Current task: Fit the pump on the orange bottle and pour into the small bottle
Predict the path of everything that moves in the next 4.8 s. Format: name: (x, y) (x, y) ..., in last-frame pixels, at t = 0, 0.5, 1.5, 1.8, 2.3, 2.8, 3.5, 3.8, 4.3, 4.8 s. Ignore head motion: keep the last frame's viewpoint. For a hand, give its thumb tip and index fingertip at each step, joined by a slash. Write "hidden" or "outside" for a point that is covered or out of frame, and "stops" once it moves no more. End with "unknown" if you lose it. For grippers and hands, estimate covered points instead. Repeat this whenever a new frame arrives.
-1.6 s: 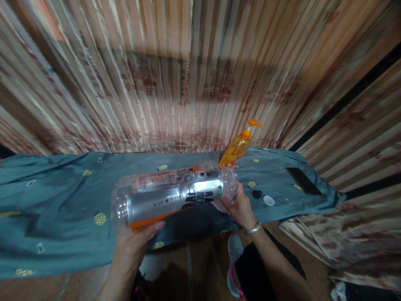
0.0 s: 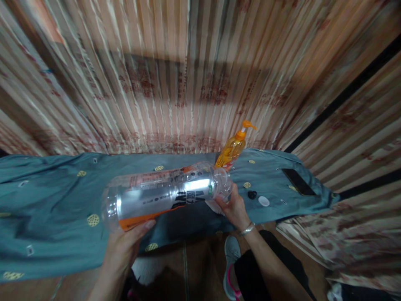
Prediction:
left hand: (155, 215)/(144, 204) (157, 212)/(146, 200) (159, 214)/(144, 195) (159, 213)/(145, 200) (160, 214)/(142, 191) (159, 214)/(140, 189) (159, 213)/(142, 196) (158, 214)/(141, 199) (157, 215)/(140, 196) (158, 215)/(140, 191)

